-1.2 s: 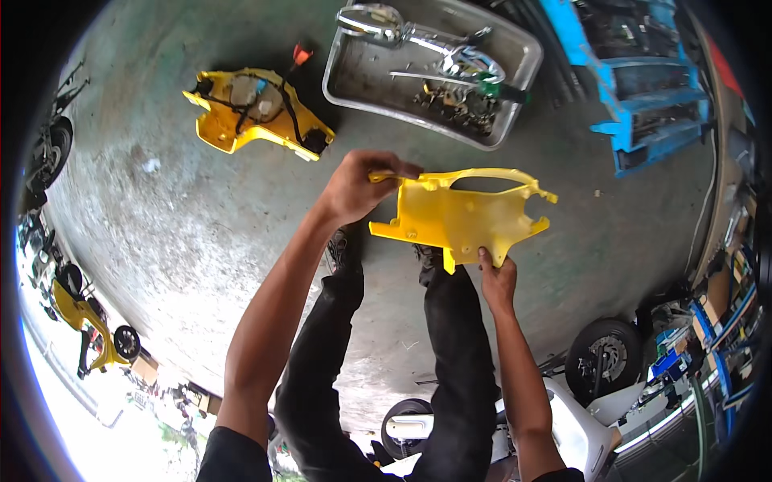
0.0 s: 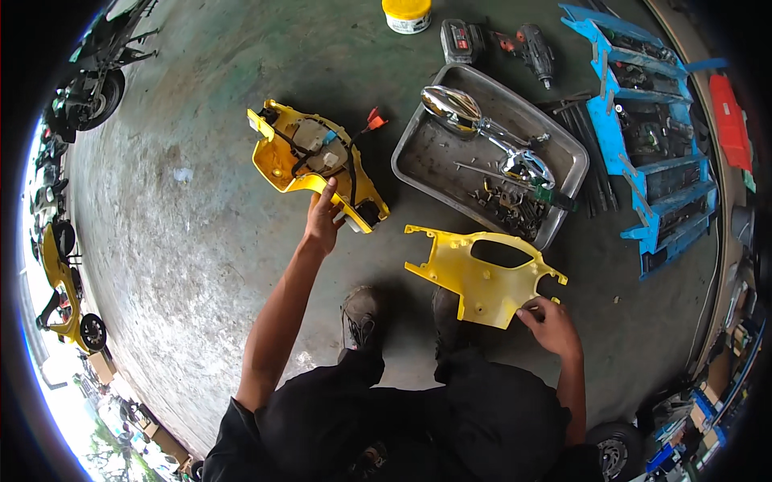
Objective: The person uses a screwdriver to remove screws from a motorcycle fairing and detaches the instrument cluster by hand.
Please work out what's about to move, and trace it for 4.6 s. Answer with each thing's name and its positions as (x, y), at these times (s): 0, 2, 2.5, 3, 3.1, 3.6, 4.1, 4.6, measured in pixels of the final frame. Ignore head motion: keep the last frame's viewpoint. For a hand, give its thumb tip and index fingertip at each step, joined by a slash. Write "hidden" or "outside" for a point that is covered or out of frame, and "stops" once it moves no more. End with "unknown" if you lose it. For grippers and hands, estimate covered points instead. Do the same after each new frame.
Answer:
yellow fairing with instrument cluster: (314, 163) (281, 177) (276, 183) (289, 182) (288, 180) (275, 191) (290, 185) (338, 194)
yellow cover panel with oval opening: (489, 275) (486, 276) (491, 270) (560, 232) (543, 188) (533, 152) (599, 287) (563, 292)
black switch with cable and red connector: (352, 169) (487, 267) (493, 272) (558, 225) (549, 189) (494, 177) (439, 169) (439, 169)
left hand: (328, 180)/(333, 182) (326, 267)/(331, 257) (325, 267)/(327, 246) (319, 253)/(320, 225) (316, 254)/(315, 225) (313, 260)/(309, 233) (334, 263)/(339, 242) (367, 271)/(376, 239)
right hand: (519, 314)/(526, 307) (522, 253)/(533, 238) (541, 266)/(545, 267) (602, 262)/(595, 265) (588, 231)/(586, 227) (537, 194)/(522, 172) (581, 318)/(597, 301) (512, 308)/(535, 290)

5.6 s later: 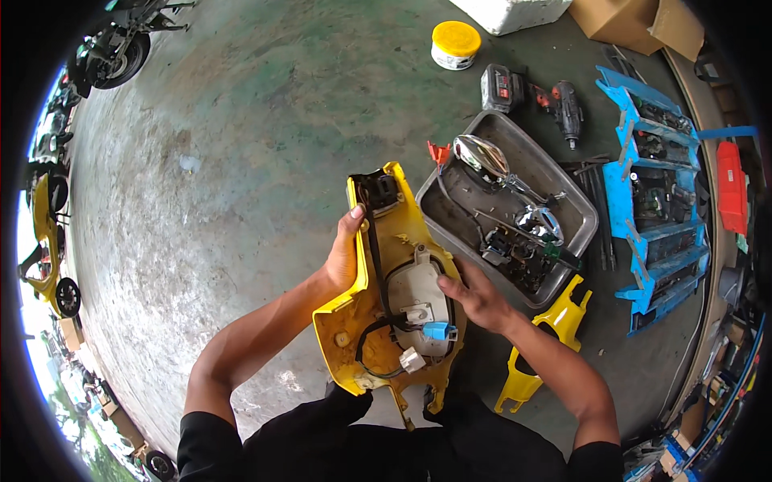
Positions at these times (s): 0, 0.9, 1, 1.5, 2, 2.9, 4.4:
yellow fairing with instrument cluster: (388, 295) (366, 287) (368, 289) (369, 292) (370, 291) (369, 292) (377, 282)
long green-handled screwdriver: (533, 240) (538, 277) (521, 275) (524, 265) (525, 270) (529, 281) (513, 218)
left hand: (357, 205)/(395, 209) (350, 243)/(364, 200) (356, 245)/(366, 200) (354, 250)/(370, 205) (348, 251)/(368, 205) (366, 262)/(366, 205) (386, 225)/(380, 190)
right hand: (448, 274)/(439, 266) (609, 299)/(605, 290) (595, 294)/(592, 284) (592, 289)/(589, 281) (594, 292)/(593, 281) (589, 318)/(607, 283) (588, 224)/(595, 210)

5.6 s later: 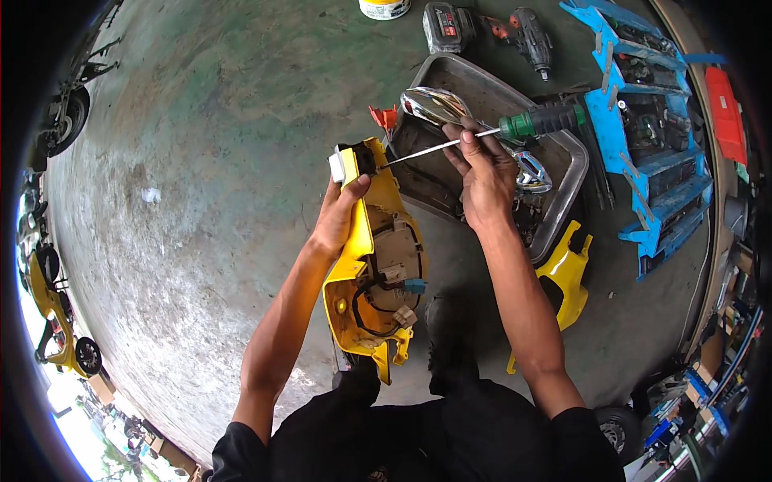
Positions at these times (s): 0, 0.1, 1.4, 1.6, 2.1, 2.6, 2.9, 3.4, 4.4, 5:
yellow fairing with instrument cluster: (375, 259) (375, 259) (361, 263) (365, 263) (351, 269) (350, 269) (348, 269) stops
long green-handled screwdriver: (485, 134) (483, 127) (538, 165) (562, 187) stops
left hand: (364, 178)/(363, 163) (365, 179)/(364, 163) (348, 192)/(346, 174) (349, 193)/(346, 173) (332, 204)/(328, 180) stops
right hand: (461, 133)/(463, 116) (460, 133)/(462, 112) (524, 191)/(528, 177) (487, 167)/(485, 163) (468, 163)/(464, 160) (459, 188)/(449, 182) (462, 184)/(453, 183) (432, 155)/(431, 148) (445, 165)/(445, 158) (448, 187)/(442, 174)

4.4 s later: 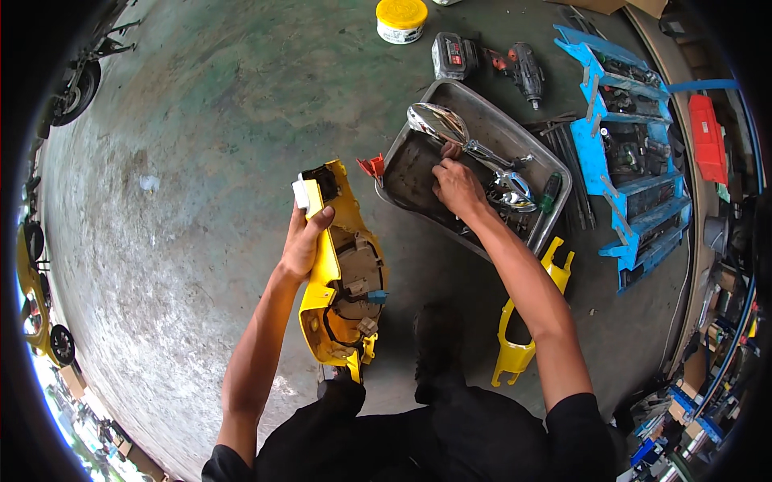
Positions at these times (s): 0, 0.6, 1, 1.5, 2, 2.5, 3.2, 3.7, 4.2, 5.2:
yellow fairing with instrument cluster: (341, 270) (339, 273) (342, 274) (354, 279) (354, 290) (352, 291) (351, 291) (357, 295) stops
long green-handled screwdriver: (545, 205) (545, 205) (545, 205) (545, 205) (545, 205) (545, 199) (545, 192) (506, 159) (480, 160) (474, 171)
left hand: (327, 209)/(319, 185) (328, 211)/(320, 186) (331, 212)/(323, 187) (343, 209)/(346, 195) (350, 215)/(351, 204) (345, 214)/(350, 208) (341, 214)/(351, 211) (341, 218)/(353, 210) (339, 216)/(353, 212) (353, 220)/(346, 200)
right hand: (437, 183)/(437, 177) (438, 203)/(434, 191) (401, 186)/(400, 170) (389, 196)/(387, 184) (416, 175)/(420, 172) (516, 160)/(526, 155) (539, 189)/(560, 188) (562, 144)/(592, 109) (527, 148)/(558, 119) (535, 129)/(540, 118)

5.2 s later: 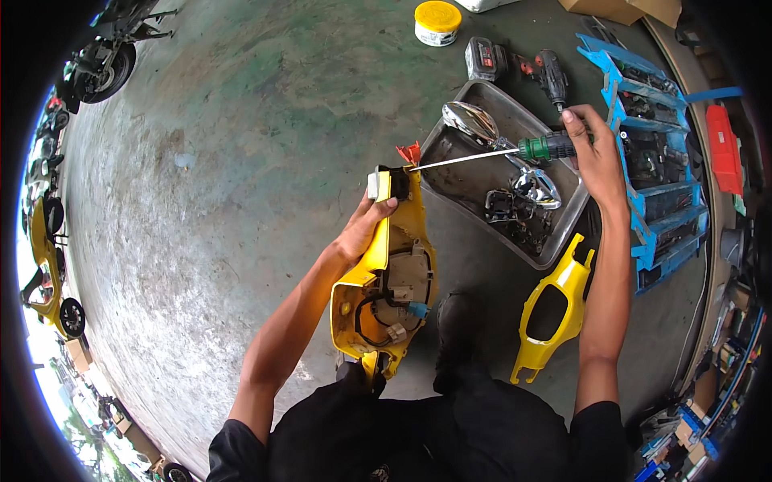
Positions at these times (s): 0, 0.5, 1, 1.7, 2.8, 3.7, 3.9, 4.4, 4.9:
yellow fairing with instrument cluster: (387, 275) (385, 276) (388, 277) (395, 280) (402, 280) (398, 288) stops
long green-handled screwdriver: (507, 152) (500, 162) (504, 160) (511, 146) (509, 147) (436, 185) (435, 182) (432, 185) (437, 191)
left hand: (392, 200)/(383, 185) (391, 202)/(387, 189) (393, 203)/(390, 189) (392, 191)/(408, 199) (397, 197)/(404, 200) (415, 206)/(409, 192) (418, 208)/(408, 190) (418, 212)/(408, 194) (422, 215)/(410, 197)
right hand: (559, 121)/(564, 113) (563, 141)/(562, 141) (570, 136)/(567, 139) (492, 145)/(504, 129) (484, 145)/(481, 141) (430, 192)/(438, 182) (427, 188)/(435, 178) (425, 192)/(431, 179) (431, 199)/(433, 187)

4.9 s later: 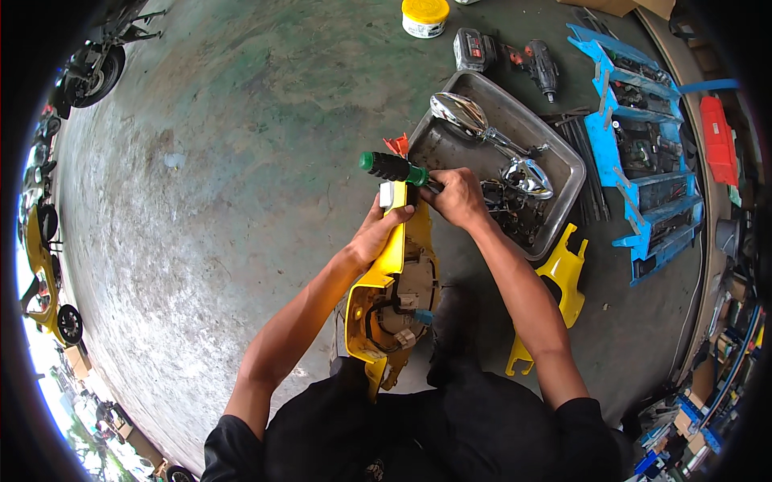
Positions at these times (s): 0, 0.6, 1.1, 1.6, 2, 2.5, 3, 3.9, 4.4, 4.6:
long green-handled screwdriver: (427, 182) (416, 177) (514, 124) (519, 113) (525, 116) (510, 111) (514, 114) (507, 130) (516, 137) (533, 133)
left hand: (412, 207)/(400, 189) (411, 205)/(400, 191) (372, 186)/(410, 195) (381, 190)/(418, 200) (380, 185)/(419, 195) (385, 187)/(422, 198) (385, 186)/(422, 198) (386, 194)/(410, 201) (388, 196)/(396, 193) (387, 191)/(400, 198)
right hand: (421, 190)/(423, 179) (419, 192)/(427, 183) (503, 131)/(497, 124) (502, 115)/(501, 112) (512, 116)/(509, 112) (493, 116)/(491, 112) (490, 120)/(494, 115) (474, 133)/(475, 139) (492, 133)/(484, 141) (506, 124)/(495, 137)

